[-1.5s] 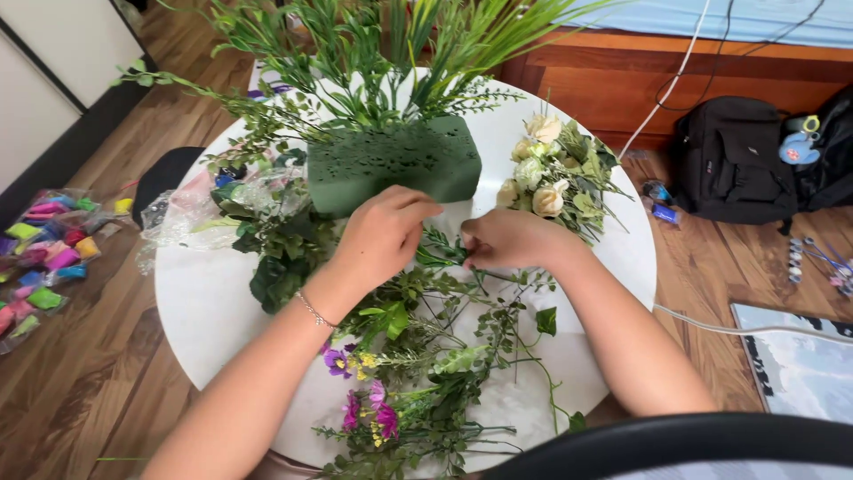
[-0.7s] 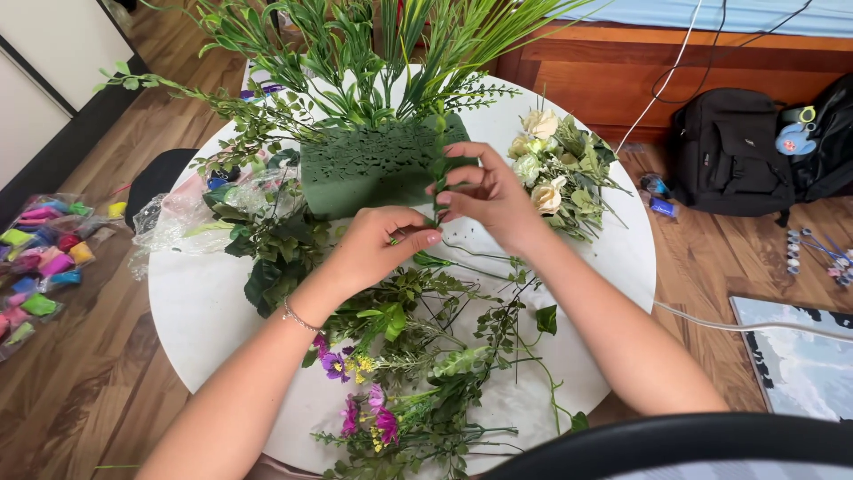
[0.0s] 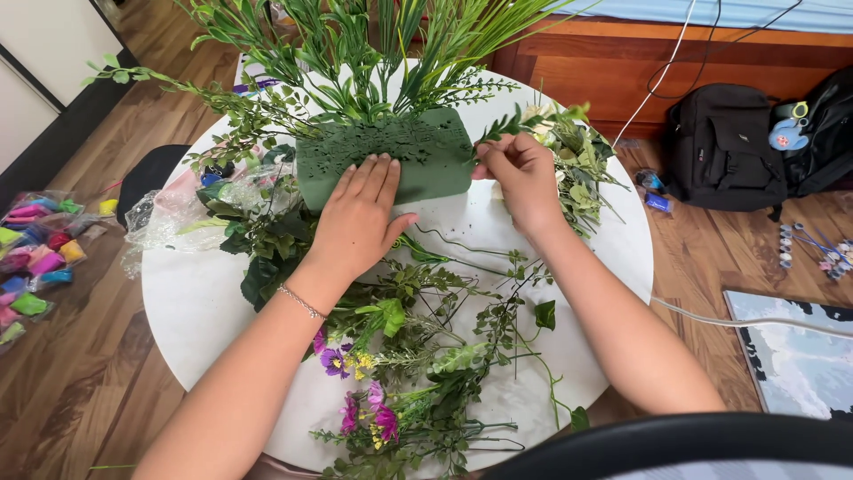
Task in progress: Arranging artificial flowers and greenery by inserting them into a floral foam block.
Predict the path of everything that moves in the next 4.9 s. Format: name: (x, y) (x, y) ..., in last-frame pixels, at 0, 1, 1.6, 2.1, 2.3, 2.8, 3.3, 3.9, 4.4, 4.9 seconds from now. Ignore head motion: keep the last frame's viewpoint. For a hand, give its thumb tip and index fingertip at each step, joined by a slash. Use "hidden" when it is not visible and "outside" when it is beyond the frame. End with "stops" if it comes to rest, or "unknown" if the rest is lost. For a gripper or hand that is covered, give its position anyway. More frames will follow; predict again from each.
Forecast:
short green leafy sprig: (513, 127) (475, 126) (475, 130) (476, 138) (478, 143) (466, 139) (460, 137) (471, 123) (479, 119) (476, 111)
left hand: (414, 215)/(397, 163) (404, 213)/(401, 197) stops
right hand: (481, 152)/(480, 151) (443, 135)/(453, 136) (436, 130)/(450, 147) (435, 137)/(448, 146) (432, 142)/(438, 141) (429, 135)/(446, 142) (426, 133)/(460, 154) (439, 134)/(446, 137) (457, 130)/(451, 140) (448, 134)/(457, 137)

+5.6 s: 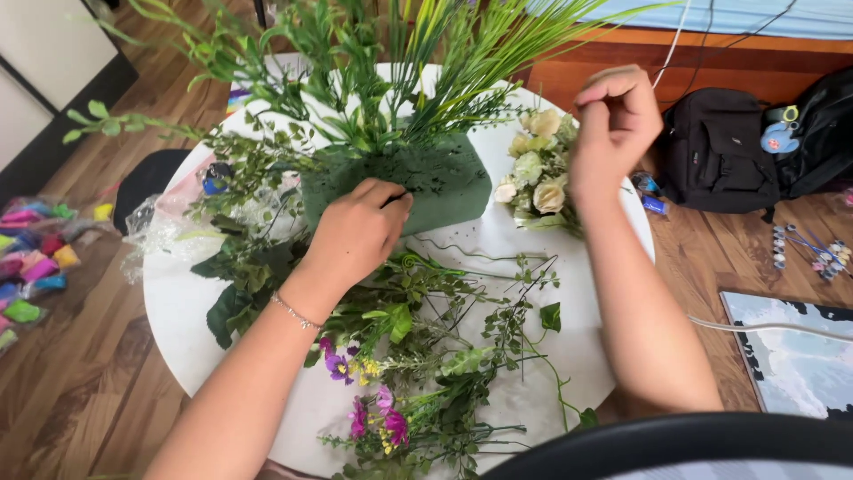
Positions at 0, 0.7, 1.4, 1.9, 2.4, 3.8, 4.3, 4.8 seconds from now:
leafy stem with curly tendrils: (411, 263) (412, 269) (408, 223) (441, 80) (520, 65) (607, 76) (577, 69) (524, 83)
left hand: (402, 212)/(406, 199) (370, 197)/(409, 155) (403, 208)/(413, 183) (346, 195)/(373, 176) (446, 235)/(448, 227) (395, 219)/(416, 197) stops
right hand: (593, 102)/(585, 103) (464, 276)/(460, 275) (463, 223)/(461, 229) (492, 166)/(485, 169) (458, 185)/(457, 165) (529, 111)/(525, 117) (518, 110)/(510, 116) (501, 97)/(502, 100)

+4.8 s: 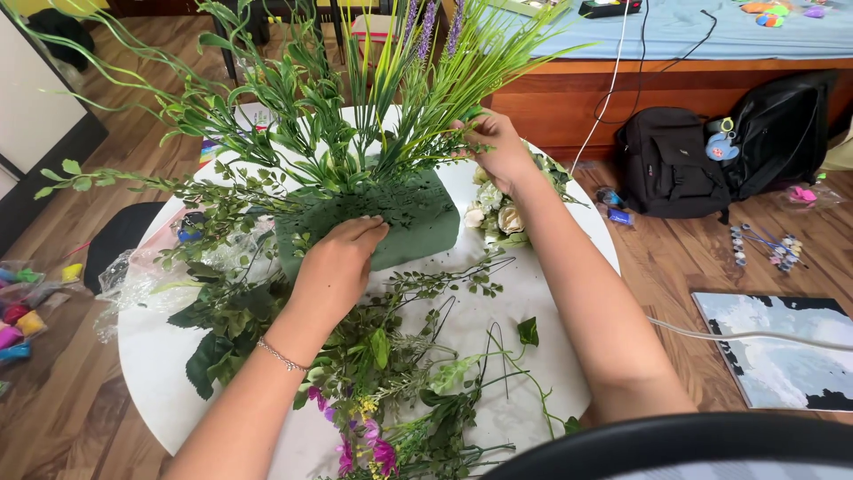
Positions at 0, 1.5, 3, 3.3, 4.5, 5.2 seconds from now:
leafy stem with curly tendrils: (477, 113) (494, 107) (499, 101) stops
thin sprig with small round leaves: (467, 280) (467, 280) (452, 284) (446, 262) (452, 277) hidden
magenta and pink daisy bunch: (371, 451) (371, 451) (371, 451) (371, 451) (430, 157) (302, 92)
left hand: (365, 247)/(383, 229) (361, 249)/(382, 228) (330, 226)/(363, 186) (323, 222)/(354, 184) (384, 239)/(400, 225) (333, 157)/(333, 165)
right hand: (458, 127)/(459, 130) (468, 170)/(457, 152) (454, 290)/(449, 277) (446, 248)/(448, 242) (415, 208)/(408, 207) (389, 231)/(380, 223)

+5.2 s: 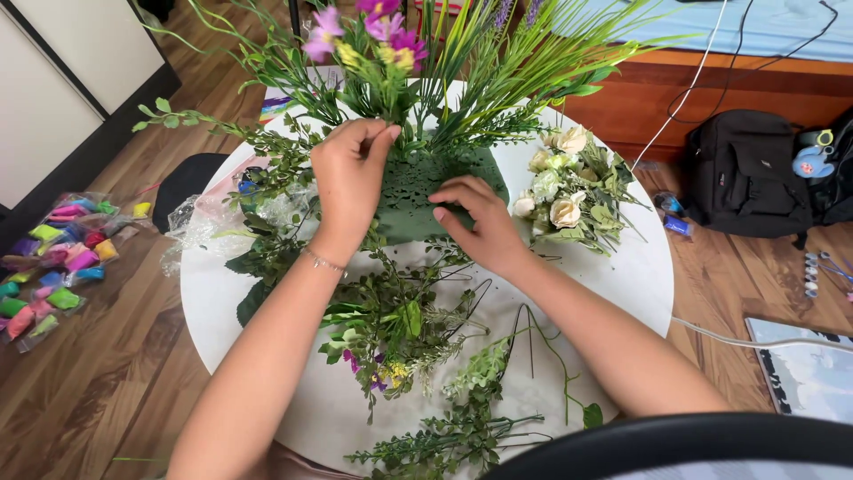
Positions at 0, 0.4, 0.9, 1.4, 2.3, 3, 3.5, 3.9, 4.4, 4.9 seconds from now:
purple and yellow flower bunch: (382, 356) (382, 356) (382, 356) (382, 356) (382, 356) (382, 356) (382, 356) (382, 356) (387, 339) (418, 218)
trailing small-leaf greenery stems: (397, 291) (397, 291) (397, 291) (397, 291) (397, 291) (397, 291) (397, 291) (397, 291) (381, 302) (353, 299)
left hand: (395, 126)/(393, 134) (396, 123)/(391, 127) (396, 126)/(382, 130) (398, 129)/(383, 136) (394, 136)/(385, 140) (377, 135)/(377, 136) (364, 164)/(397, 138) (410, 186)/(423, 192) (426, 241)/(433, 251) (404, 267)/(409, 253)
right hand: (439, 207)/(431, 198) (441, 208)/(433, 205) (442, 206)/(433, 204) (441, 209)/(432, 205) (440, 210)/(431, 204) (442, 206)/(440, 204) (440, 278)/(432, 279) (437, 246)/(442, 245) (446, 251)/(434, 259) (498, 169)/(490, 168)

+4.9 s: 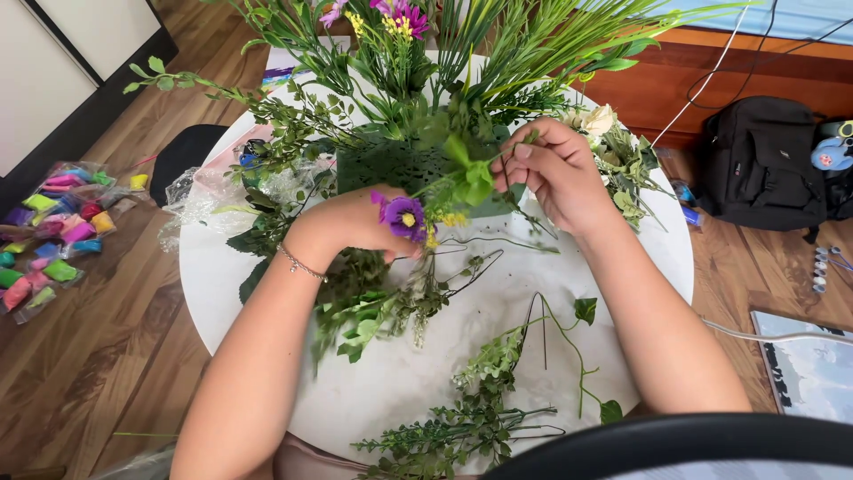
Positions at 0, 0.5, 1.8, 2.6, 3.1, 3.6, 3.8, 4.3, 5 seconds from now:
purple and yellow flower bunch: (433, 203) (439, 142) (455, 312) (527, 129) (438, 66) (458, 59) (485, 49) (513, 42) (460, 55)
trailing small-leaf greenery stems: (360, 287) (359, 315) stops
left hand: (414, 254)/(418, 239) (455, 176)/(456, 166) (422, 158)/(437, 163) (392, 137)/(403, 138) (391, 144)/(397, 145) (390, 144)/(397, 143) (402, 155)/(420, 135) (399, 152)/(410, 120) (399, 162)/(409, 156)
right hand: (519, 152)/(510, 150) (468, 186)/(452, 176) (451, 232)/(440, 250) (457, 146)/(451, 143) (434, 119)/(432, 122) (442, 111)/(438, 114) (451, 104)/(450, 105) (458, 103)/(456, 99) (440, 109)/(441, 111)

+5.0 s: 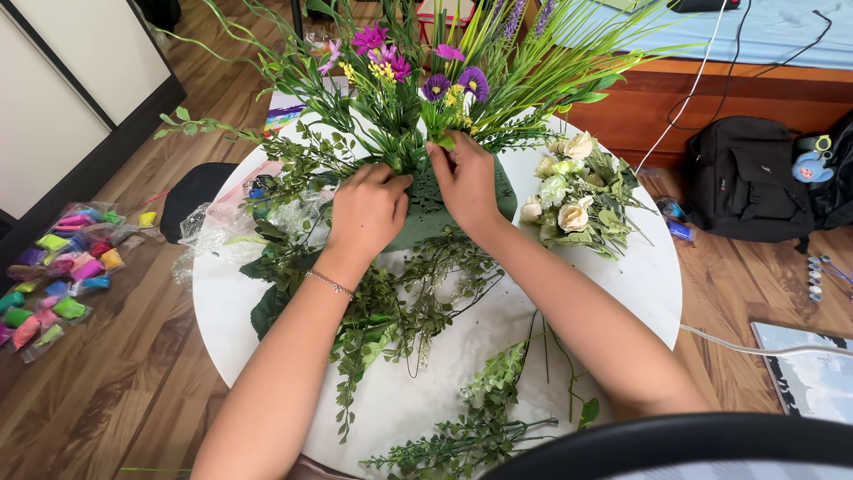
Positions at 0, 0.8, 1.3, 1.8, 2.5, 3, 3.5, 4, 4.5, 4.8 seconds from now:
purple and yellow flower bunch: (450, 93) (445, 106) (450, 111) (446, 97) (453, 86) (449, 84) (435, 94) stops
left hand: (399, 188)/(408, 182) (402, 190)/(408, 186) (395, 185)/(404, 177) (388, 180)/(393, 159) (390, 179)/(396, 157) (391, 179)/(399, 157) (390, 180)/(399, 158) (390, 179)/(399, 158) (389, 176)/(399, 153) (389, 162)/(392, 158)
right hand: (435, 140)/(436, 141) (429, 151)/(435, 165) (427, 152)/(439, 160) (435, 138)/(425, 134) (444, 129)/(432, 126) (437, 136)/(426, 135) (428, 145)/(416, 145) (440, 139)/(439, 129) (465, 148)/(455, 141) (450, 214)/(440, 221)

